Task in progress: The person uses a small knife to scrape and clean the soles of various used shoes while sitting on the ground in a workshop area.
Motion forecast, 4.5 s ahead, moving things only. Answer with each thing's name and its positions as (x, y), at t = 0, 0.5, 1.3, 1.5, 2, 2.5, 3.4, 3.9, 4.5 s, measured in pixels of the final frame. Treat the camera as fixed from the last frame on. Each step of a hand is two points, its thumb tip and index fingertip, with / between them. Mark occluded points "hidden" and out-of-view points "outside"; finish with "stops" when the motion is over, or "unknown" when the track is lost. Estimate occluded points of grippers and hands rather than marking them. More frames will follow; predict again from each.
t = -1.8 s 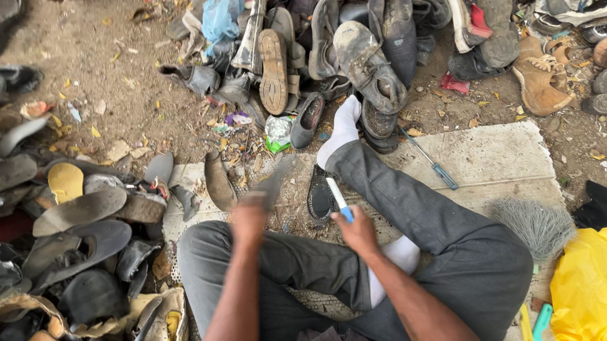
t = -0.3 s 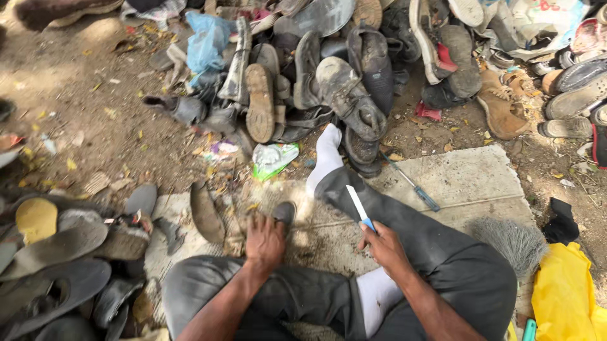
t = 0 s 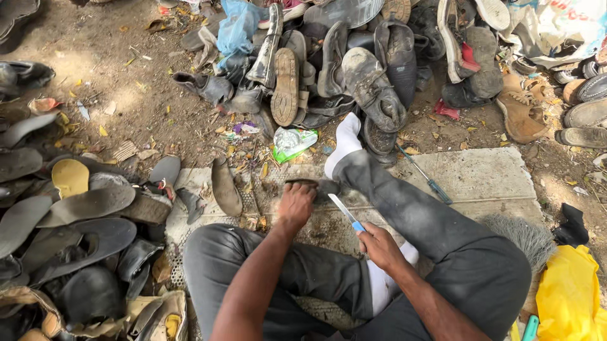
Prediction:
small knife with blue handle: (349, 216) (342, 211) (333, 215) (329, 208) (319, 219) (306, 231) (321, 244) (347, 247) (340, 237)
small black shoe with red trim: (315, 189) (312, 189) (316, 190) (318, 190) (322, 192) (323, 197) (330, 205) (354, 207) (351, 211)
left hand: (310, 199)/(314, 190) (319, 192)/(317, 195) (315, 207)/(315, 204) (315, 210)/(316, 204) (314, 202)/(318, 196) (316, 195)/(314, 192) (317, 213)/(314, 214) (351, 221)/(353, 218) (353, 220)/(347, 217)
right hand: (360, 232)/(355, 235) (344, 223)/(345, 217) (335, 229)/(338, 223) (330, 221)/(331, 217) (321, 228)/(317, 229) (306, 240)/(307, 237) (322, 253)/(318, 257) (343, 254)/(339, 254) (333, 242)/(330, 241)

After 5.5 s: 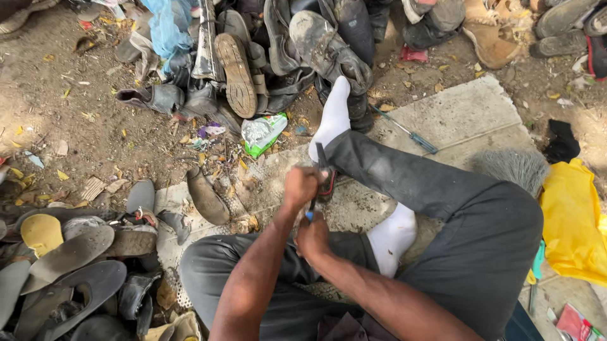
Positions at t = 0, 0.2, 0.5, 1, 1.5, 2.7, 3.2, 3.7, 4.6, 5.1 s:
small knife with blue handle: (311, 210) (320, 212) (335, 218) (337, 194) (328, 203) (325, 233) (331, 200) (315, 184) (329, 230) (329, 214)
small black shoe with red trim: (324, 180) (327, 182) (330, 180) (312, 176) (308, 182) (309, 191) (300, 176) (299, 176) (307, 185) (292, 193)
left hand: (325, 175)/(319, 179) (318, 184)/(321, 178) (321, 196)/(321, 195) (323, 186)/(317, 184) (318, 185)/(311, 189) (313, 198)/(302, 195) (320, 190)/(315, 189) (317, 189)/(313, 189) (310, 187)/(311, 190) (303, 190)/(292, 199)
right hand: (302, 219)/(303, 220) (316, 222)/(314, 219) (333, 231)/(331, 235) (337, 204)/(340, 201) (328, 209)/(330, 206) (329, 243)/(333, 243) (337, 207)/(339, 207) (326, 193)/(330, 193) (331, 243)/(335, 245) (333, 232)/(334, 218)

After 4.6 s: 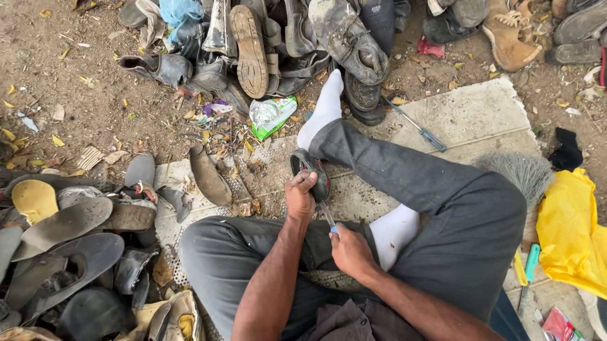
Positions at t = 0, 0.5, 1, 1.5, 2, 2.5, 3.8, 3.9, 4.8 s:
small knife with blue handle: (330, 221) (332, 204) (304, 174) (310, 186) (321, 196) (335, 198) (332, 191) (330, 185) (322, 176)
small black shoe with red trim: (311, 173) (294, 180) (293, 177) (298, 179) (308, 188) (306, 198) (290, 173) (261, 176) hidden
dusty strap shoe with tan sole: (249, 52) (249, 52) (249, 52) (249, 52) (249, 52) (249, 52) (249, 52) (249, 52) (242, 34)
left hand: (314, 175)/(314, 179) (306, 178)/(294, 186) (302, 187)/(292, 192) (297, 190)/(291, 199) (310, 206)/(303, 214) (305, 216)/(303, 221) (289, 183)/(284, 187) (255, 194)/(254, 195) (269, 75)/(235, 64)
right hand: (331, 233)/(335, 235) (334, 223)/(336, 208) (315, 184)/(308, 169) (323, 198)/(314, 186) (336, 207)/(335, 203) (353, 211)/(341, 196) (338, 201)/(337, 191) (335, 198)/(336, 190) (313, 187)/(322, 192)

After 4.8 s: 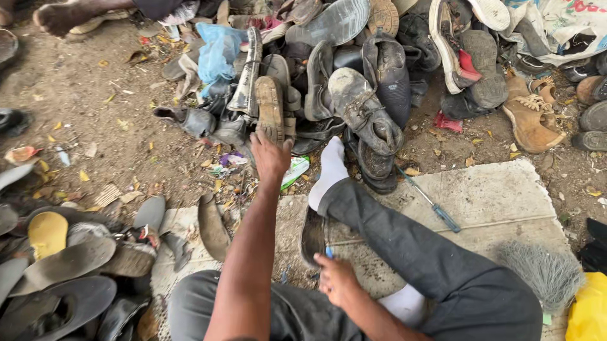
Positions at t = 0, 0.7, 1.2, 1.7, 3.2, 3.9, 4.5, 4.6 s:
small knife with blue handle: (328, 246) (348, 240) (436, 267) (379, 261) (308, 261) (299, 257) (297, 279) (302, 279)
small dark shoe sole: (312, 237) (327, 242) (396, 288) hidden hidden hidden hidden hidden
dusty strap shoe with tan sole: (269, 111) (277, 221) (286, 229) (293, 228) (298, 226) (298, 225) (305, 224) (306, 227)
left hand: (289, 144)/(260, 132) (289, 248)/(299, 250) (274, 232)/(276, 213) (296, 246)/(285, 231) (298, 237)/(291, 228) (296, 238)/(295, 234) (294, 247)/(294, 242) (307, 253)/(301, 250)
right hand: (318, 257)/(327, 263) (343, 255)/(351, 262) (421, 288)/(417, 293) (371, 266)/(369, 275) (313, 271)/(315, 278) (299, 264)/(300, 267) (299, 290)/(296, 295) (301, 286)/(297, 288)

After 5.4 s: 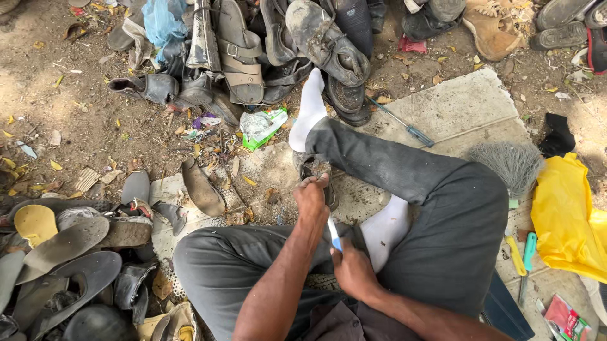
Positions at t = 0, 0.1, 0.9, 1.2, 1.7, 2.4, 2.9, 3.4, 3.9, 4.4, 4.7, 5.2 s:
small knife with blue handle: (334, 234) (335, 233) (325, 209) (333, 210) (323, 175) (319, 191) (317, 202) (312, 230) (313, 213) (324, 195) (325, 213) (326, 207)
dusty strap shoe with tan sole: (316, 176) (317, 176) (327, 178) (329, 181) (309, 174) (298, 178) (296, 173) (290, 179) (298, 183) (309, 170) (310, 164) (311, 165)
left hand: (327, 175)/(322, 177) (328, 175)/(323, 177) (325, 178)/(323, 171) (322, 195)/(324, 190) (318, 178)/(315, 180) (308, 174)/(304, 173) (302, 171)/(299, 170) (287, 170)/(286, 172) (289, 213)/(285, 202) (312, 192)/(307, 189) (312, 188)/(309, 189) (314, 186)/(312, 188)
right hand: (333, 243)/(336, 242) (334, 247)/(337, 246) (322, 211)/(325, 209) (328, 214)/(327, 218) (333, 187)/(327, 180) (324, 199)/(324, 196) (320, 208)/(321, 211) (319, 238)/(317, 231) (317, 221)/(319, 220) (327, 203)/(331, 205) (329, 223)/(333, 224) (325, 214)/(327, 214)

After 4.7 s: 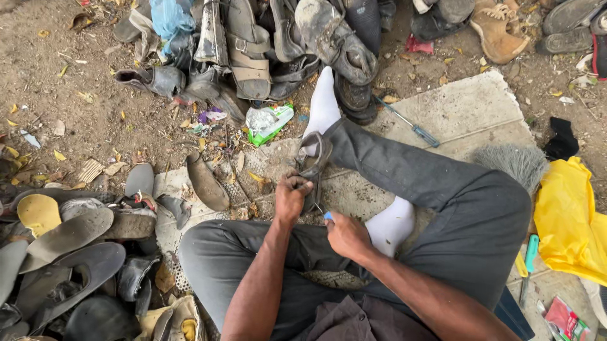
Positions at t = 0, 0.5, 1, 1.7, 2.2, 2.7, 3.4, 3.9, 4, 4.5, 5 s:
small knife with blue handle: (323, 212) (324, 206) (317, 219) (310, 180) (308, 200) (308, 207) (337, 196) (325, 194) (328, 189) (317, 177) outside
dusty strap shoe with tan sole: (310, 163) (311, 163) (303, 169) (290, 173) (274, 177) (266, 187) (217, 196) (303, 163) (288, 166) hidden hidden
brown shoe sole: hidden hidden hidden hidden (300, 186) (300, 186) (300, 186) (300, 186) (300, 186) (301, 185) outside
left hand: (312, 187)/(308, 187) (313, 185)/(311, 187) (301, 179)/(302, 177) (297, 189)/(284, 190) (288, 188)/(280, 196) (281, 201)/(277, 207) (262, 211)/(249, 214) (298, 193)/(289, 188) (276, 190)/(276, 191) (110, 235)/(115, 231) (268, 180)/(259, 174)
right hand: (328, 222)/(331, 223) (324, 213)/(325, 213) (314, 230)/(319, 231) (319, 186)/(315, 175) (319, 215)/(312, 205) (322, 217)/(313, 209) (349, 208)/(345, 194) (337, 204)/(333, 193) (334, 200)/(334, 187) (302, 188)/(304, 190) (447, 93)/(448, 92)

